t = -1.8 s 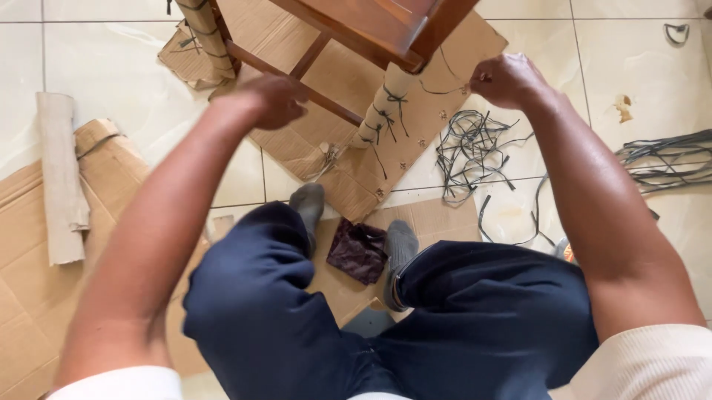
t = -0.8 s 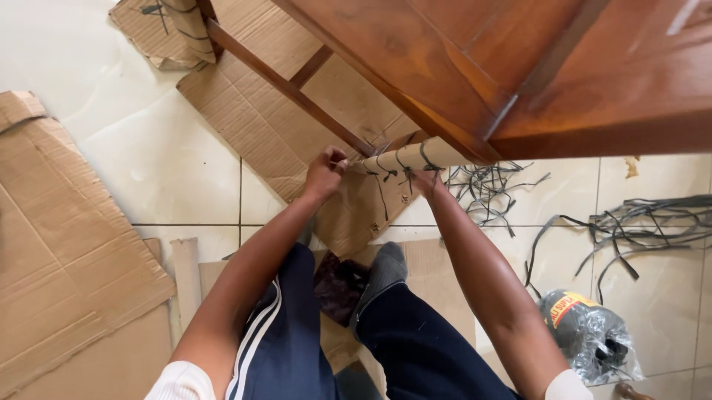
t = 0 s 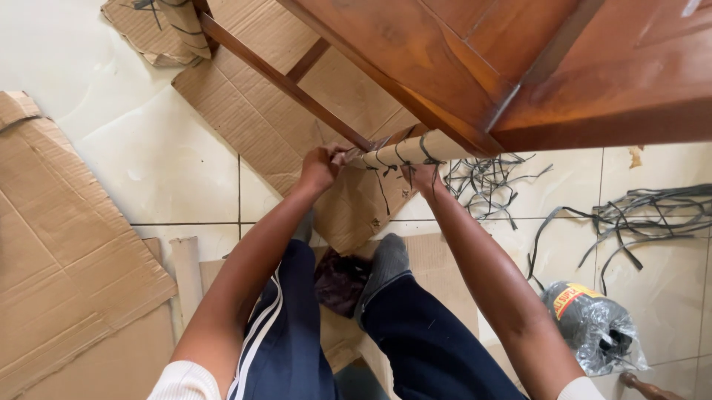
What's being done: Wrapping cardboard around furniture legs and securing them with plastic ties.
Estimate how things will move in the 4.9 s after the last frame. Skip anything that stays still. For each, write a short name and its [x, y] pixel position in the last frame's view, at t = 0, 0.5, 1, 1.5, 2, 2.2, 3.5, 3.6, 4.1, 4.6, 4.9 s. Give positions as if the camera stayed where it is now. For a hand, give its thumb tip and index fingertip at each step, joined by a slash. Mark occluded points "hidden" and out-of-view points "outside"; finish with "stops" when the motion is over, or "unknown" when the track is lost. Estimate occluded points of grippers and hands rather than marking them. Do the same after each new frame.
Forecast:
black plastic tie: [354, 159] [357, 161] [359, 165] [357, 176] [358, 177] [360, 183] [358, 183] [358, 183] [355, 179] [358, 177] [358, 174]
left hand: [343, 154]/[345, 149] [349, 159]/[347, 159] [347, 166]/[346, 165] [348, 184]/[344, 183] [345, 185]/[344, 189] [350, 190]/[347, 189] [357, 193]/[355, 191] [356, 192]/[355, 191] [350, 181]/[352, 180] [353, 171]/[358, 173] [355, 173]/[360, 173]
right hand: [398, 157]/[399, 151] [390, 160]/[386, 164] [386, 180]/[384, 180] [373, 195]/[372, 188] [379, 195]/[377, 181] [364, 201]/[361, 187] [356, 182]/[361, 179] [360, 180]/[364, 177] [358, 185]/[357, 181] [363, 178]/[364, 178] [363, 178]/[361, 179]

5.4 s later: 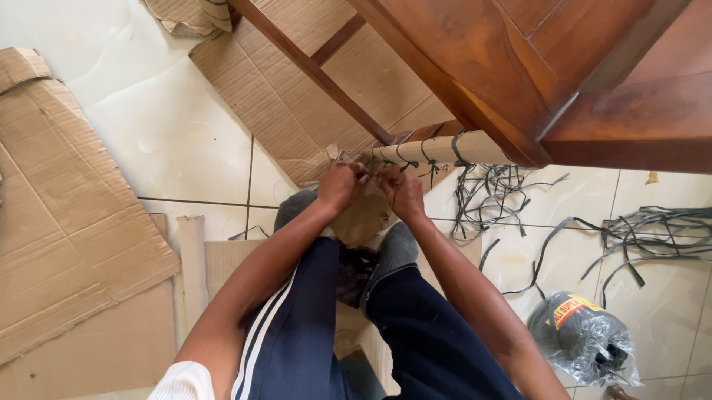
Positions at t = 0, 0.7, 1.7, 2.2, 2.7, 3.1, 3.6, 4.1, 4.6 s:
left hand: [367, 178]/[367, 174] [357, 171]/[355, 166] [370, 190]/[374, 188] [371, 171]/[369, 173] stops
right hand: [380, 180]/[382, 172] [397, 165]/[401, 164] [387, 183]/[382, 176] [378, 181]/[380, 175] [376, 180]/[378, 175] [379, 179]/[378, 174] [379, 175]/[382, 173] [378, 179]/[378, 173] [377, 183]/[377, 176]

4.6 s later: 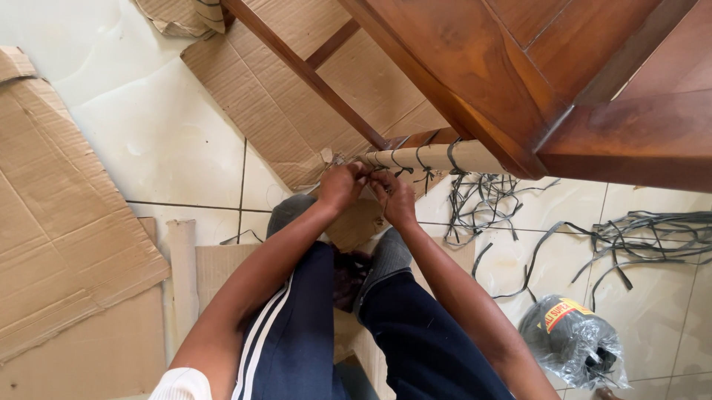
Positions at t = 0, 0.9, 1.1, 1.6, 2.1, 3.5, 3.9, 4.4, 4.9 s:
wooden chair: [504, 81] [504, 81] [504, 81] [504, 81] [502, 73] [490, 18] outside [419, 12] [402, 23]
black plastic tie: [368, 170] [374, 164] [374, 165] [436, 140] stops
left hand: [366, 179]/[366, 172] [359, 168]/[357, 164] [359, 165]/[356, 162] [336, 161]/[340, 153] outside outside outside [226, 46]/outside [174, 184]/[156, 173]
right hand: [374, 183]/[374, 175] [390, 166]/[393, 169] [391, 164]/[395, 169] [421, 166]/[421, 168] [587, 227]/[607, 168] [613, 92]/[665, 72] [644, 83]/[693, 52] [591, 138]/[619, 110] [352, 225]/[359, 185]

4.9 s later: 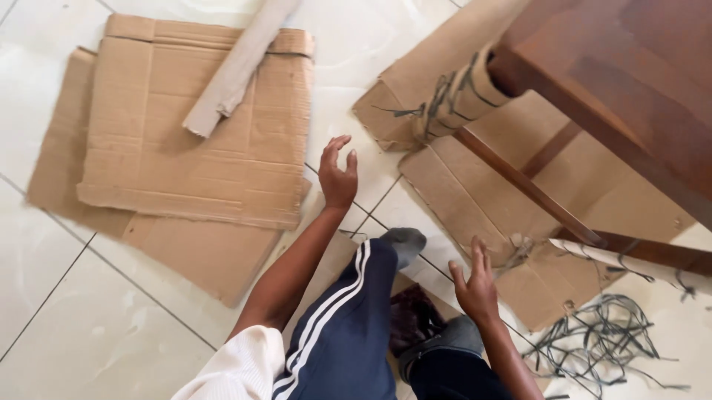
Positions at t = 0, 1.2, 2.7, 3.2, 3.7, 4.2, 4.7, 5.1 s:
long folded cardboard strip: [239, 67] [353, 134] [372, 151] stops
short folded cardboard strip: [314, 223] [314, 223] [497, 179] [546, 206] [523, 204] [558, 182] [553, 188] [547, 190]
left hand: [352, 153]/[348, 139] [303, 192]/[292, 169] [487, 149]/[484, 136] [503, 228]/[510, 217] [507, 208]/[508, 208] [504, 165]/[525, 155] [516, 187]/[527, 159] [507, 184]/[500, 163]
right hand: [452, 265]/[477, 237] [441, 272]/[448, 251] [514, 243]/[532, 220] [493, 240]/[494, 230] [537, 233]/[553, 222] [574, 220]/[590, 206] [553, 225]/[583, 205] [552, 219]/[571, 212]

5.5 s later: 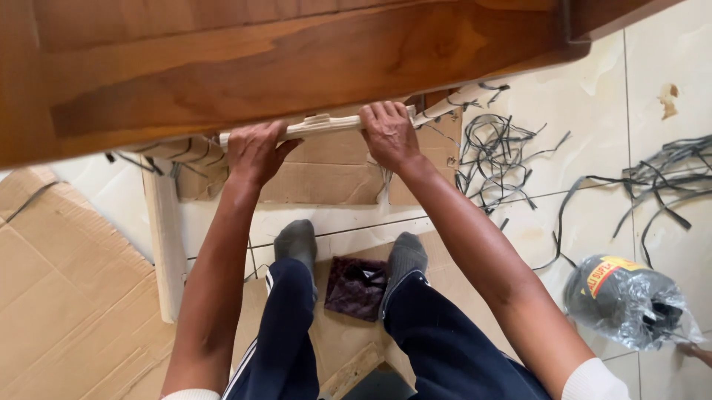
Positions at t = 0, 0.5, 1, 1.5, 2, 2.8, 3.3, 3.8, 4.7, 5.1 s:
black plastic tie: hidden hidden [512, 156] [458, 171] [393, 170] [391, 157] [374, 176] [379, 180] [388, 155] [389, 156]
left hand: [301, 143]/[283, 133] [295, 138]/[277, 129] [297, 139]/[282, 128] [395, 172]/[395, 158] [388, 154]/[388, 148] [389, 131]/[378, 118] [388, 131]/[385, 125] [387, 128]/[382, 112] [378, 134]/[375, 110] [385, 136]/[385, 116]
right hand: [362, 128]/[365, 113] [399, 160]/[397, 137] [493, 161]/[492, 159] [447, 176]/[448, 167] [401, 184]/[398, 187] [393, 144]/[390, 143] [403, 129]/[398, 132] [398, 133]/[398, 134] [399, 113]/[402, 101] [377, 114]/[390, 94]

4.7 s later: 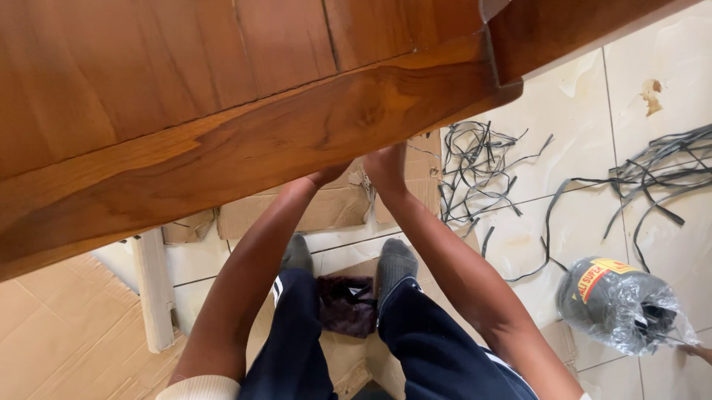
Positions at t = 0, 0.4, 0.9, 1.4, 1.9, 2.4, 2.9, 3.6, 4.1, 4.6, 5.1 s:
left hand: [353, 150]/[348, 126] [357, 154]/[355, 134] [347, 159]/[345, 140] [347, 154]/[345, 137] [346, 156]/[346, 143] [342, 152]/[339, 132] [347, 152]/[348, 137] [355, 156]/[355, 147] stops
right hand: [365, 132]/[367, 120] [344, 134]/[355, 113] [380, 166]/[373, 164] [351, 164]/[348, 159] [365, 173]/[366, 174] [380, 169]/[377, 169] [377, 174]/[374, 168] [367, 176]/[365, 168] [373, 158]/[375, 147] [369, 157]/[381, 153] [367, 159]/[370, 156]

